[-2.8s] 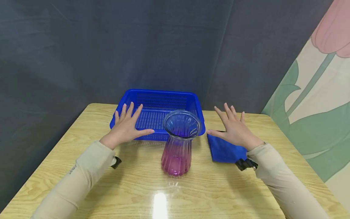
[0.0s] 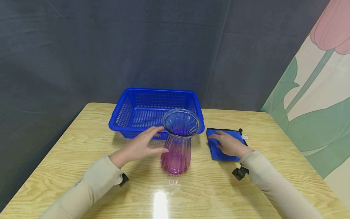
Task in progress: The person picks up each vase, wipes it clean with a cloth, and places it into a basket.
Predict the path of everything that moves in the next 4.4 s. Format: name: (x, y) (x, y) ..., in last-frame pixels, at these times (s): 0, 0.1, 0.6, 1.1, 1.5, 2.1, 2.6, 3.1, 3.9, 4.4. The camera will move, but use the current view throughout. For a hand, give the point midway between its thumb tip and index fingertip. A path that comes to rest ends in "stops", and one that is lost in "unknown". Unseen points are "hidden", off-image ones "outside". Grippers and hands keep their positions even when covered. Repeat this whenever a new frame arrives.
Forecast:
blue cloth: (227, 144) (227, 144) (227, 144) (228, 144) (228, 144) (226, 143) (222, 142) (220, 140) (220, 138) (215, 140)
left hand: (170, 139) (170, 139) (172, 140) (175, 144) stops
right hand: (217, 141) (216, 141) (214, 144) (216, 145) (217, 145) (221, 139) (221, 132) (222, 130) (228, 126) (225, 126)

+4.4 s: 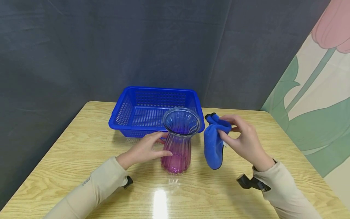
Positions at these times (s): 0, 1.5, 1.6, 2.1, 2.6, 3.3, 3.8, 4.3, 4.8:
blue cloth: (215, 139) (202, 141) (202, 141) (200, 144) (197, 147) (195, 151) (195, 153) (195, 155) (196, 158)
right hand: (225, 126) (216, 130) (216, 130) (212, 133) (207, 136) (203, 139) (202, 141) (202, 145) (202, 146)

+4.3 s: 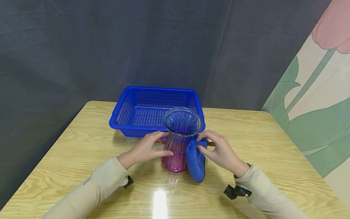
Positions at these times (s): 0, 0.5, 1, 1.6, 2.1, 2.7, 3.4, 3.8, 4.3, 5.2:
right hand: (202, 144) (202, 146) (202, 148) (202, 146) (202, 142) (207, 135) (207, 135) (203, 140) (201, 144) (201, 146)

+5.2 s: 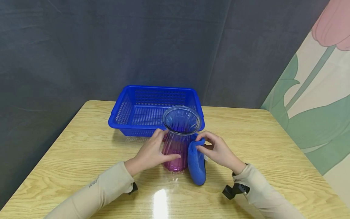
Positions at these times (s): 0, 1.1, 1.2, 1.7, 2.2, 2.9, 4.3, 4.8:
blue cloth: (196, 158) (198, 160) (198, 160) (197, 157) (196, 154) (196, 150) stops
right hand: (200, 145) (199, 146) (199, 147) (200, 145) (201, 142) (204, 136) (204, 135) (201, 137)

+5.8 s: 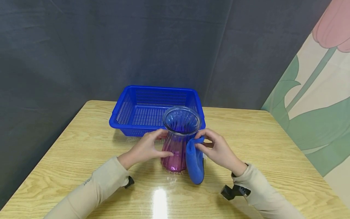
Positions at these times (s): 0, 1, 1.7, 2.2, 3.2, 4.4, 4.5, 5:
blue cloth: (195, 155) (196, 159) (197, 157) (196, 152) (198, 145) (195, 155) (195, 156) (195, 158)
right hand: (200, 143) (200, 146) (201, 144) (202, 138) (209, 131) (200, 142) stops

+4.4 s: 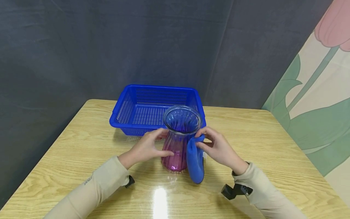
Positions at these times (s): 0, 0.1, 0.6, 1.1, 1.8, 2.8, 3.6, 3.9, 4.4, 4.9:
blue cloth: (195, 155) (195, 155) (195, 157) (196, 157) (196, 150) (202, 143) (200, 144) (199, 144) (196, 149) (196, 152)
right hand: (200, 142) (200, 143) (200, 145) (200, 143) (203, 134) (212, 129) (210, 130) (209, 131) (205, 134) (202, 138)

